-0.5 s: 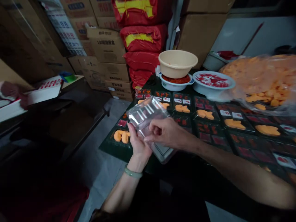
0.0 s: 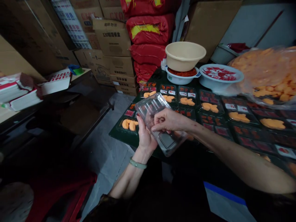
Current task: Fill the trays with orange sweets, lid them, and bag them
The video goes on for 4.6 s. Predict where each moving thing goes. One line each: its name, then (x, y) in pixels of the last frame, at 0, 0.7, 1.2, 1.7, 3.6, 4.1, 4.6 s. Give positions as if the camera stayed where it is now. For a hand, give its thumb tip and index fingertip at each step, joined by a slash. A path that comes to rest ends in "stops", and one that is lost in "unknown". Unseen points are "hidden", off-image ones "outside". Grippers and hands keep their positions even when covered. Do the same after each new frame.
clear plastic lid stack, down to its last lid: (160, 123) (155, 113) (137, 103) (130, 110) (138, 137) (125, 131) (108, 135)
right hand: (151, 129)/(159, 129) (148, 131)/(145, 130) (172, 84)/(173, 80) unknown

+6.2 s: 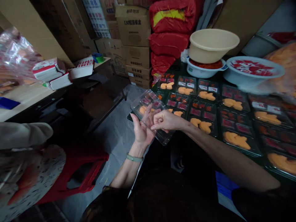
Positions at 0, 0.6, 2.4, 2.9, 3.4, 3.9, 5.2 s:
clear plastic lid stack, down to its last lid: (153, 116) (153, 116) (128, 112) (135, 99) (131, 104) (130, 107) (133, 109)
clear plastic lid: hidden hidden (149, 102) (151, 94) (166, 78) (165, 81) (161, 79)
left hand: (131, 114)/(153, 104) (133, 113)/(152, 105) (134, 111)/(137, 108) (137, 100)/(140, 96) (122, 104)/(126, 100) (121, 106)/(125, 102) (122, 110)/(125, 105)
right hand: (151, 129)/(159, 127) (150, 126)/(158, 126) (133, 131)/(132, 115) (150, 100)/(147, 103) (172, 78)/(172, 77) (173, 78)/(175, 79) (153, 85)/(155, 80)

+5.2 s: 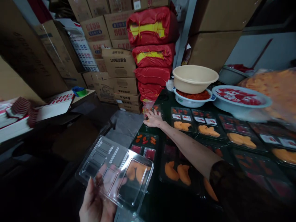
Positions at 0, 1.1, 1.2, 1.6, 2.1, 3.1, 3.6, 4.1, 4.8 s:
clear plastic lid stack, down to its last lid: (116, 173) (125, 183) (133, 182) (141, 206) (120, 197) (156, 202) (62, 186) (125, 145) (127, 138)
clear plastic lid: (152, 115) (162, 115) stops
clear plastic lid: hidden hidden hidden hidden (141, 212) outside (140, 161) (138, 160) (142, 160)
left hand: (96, 181)/(102, 167) (100, 192)/(120, 168) (98, 205)/(127, 173) outside/(135, 192) outside/(120, 197) outside (51, 218)/(45, 210) (119, 154)/(119, 153) (124, 146)/(122, 145)
right hand: (143, 121)/(145, 114) (124, 203)/(136, 190) outside outside outside unknown

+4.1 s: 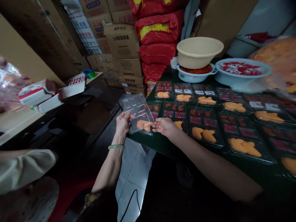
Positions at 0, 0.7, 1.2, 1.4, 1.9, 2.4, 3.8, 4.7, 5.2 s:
clear plastic lid stack, down to its last lid: (134, 110) (135, 107) (128, 109) (121, 109) (132, 117) (154, 112) (234, 97) stops
left hand: (131, 112)/(130, 113) (133, 110)/(132, 109) (125, 110)/(124, 109) (119, 112)/(120, 109) (128, 117)/(130, 114) (160, 113)/(157, 113) (189, 132)/(185, 124) (215, 136)/(215, 131) (220, 162)/(224, 156)
right hand: (155, 121)/(157, 120) (143, 133)/(148, 118) (142, 125)/(145, 110) (140, 127)/(144, 112) (161, 115)/(170, 103) (191, 113)/(182, 118) (264, 95)/(262, 93) (228, 131)/(233, 125) (270, 162)/(251, 158)

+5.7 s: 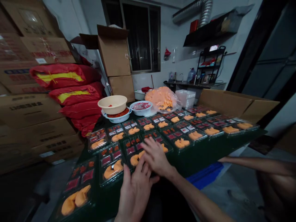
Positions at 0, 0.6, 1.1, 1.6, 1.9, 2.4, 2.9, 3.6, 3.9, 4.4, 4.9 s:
clear plastic bag: hidden hidden (148, 112) (148, 108) (149, 104) (138, 128) (131, 151) (110, 197) (108, 189) outside outside
left hand: (138, 171)/(140, 152) (129, 178)/(131, 167) unknown
right hand: (141, 156)/(138, 145) (152, 122)/(150, 123) (151, 114)/(152, 112) unknown

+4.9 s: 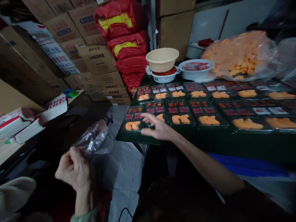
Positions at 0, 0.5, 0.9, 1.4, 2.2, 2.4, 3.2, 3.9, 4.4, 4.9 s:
clear plastic lid: (134, 118) (133, 117) (131, 122) (154, 143) (158, 165) (164, 162) (168, 158) (163, 159) (160, 162) (152, 169)
black tray of orange sweets and red packets: (134, 119) (132, 120) (131, 124) (154, 146) (159, 166) (165, 164) (169, 159) (164, 161) (161, 164) (153, 171)
clear plastic bag: (94, 139) (122, 105) (117, 114) (121, 107) (146, 117) (148, 118) (145, 122) (150, 124) (150, 137) (145, 156)
left hand: (76, 149)/(81, 149) (127, 111)/(129, 113) (125, 117)/(126, 119) (130, 114)/(130, 117) (143, 128)/(139, 131) (144, 128)/(140, 131) (144, 138)/(143, 140) (139, 142)/(142, 139) (143, 168)/(144, 164) (147, 173)/(148, 173)
right hand: (139, 138)/(137, 122) (134, 121)/(136, 116) (131, 119)/(133, 118) (158, 136)/(156, 131) (168, 154)/(158, 150) (172, 152)/(162, 148) (175, 148)/(165, 131) (170, 150)/(169, 136) (168, 155)/(166, 143) (171, 190)/(162, 172)

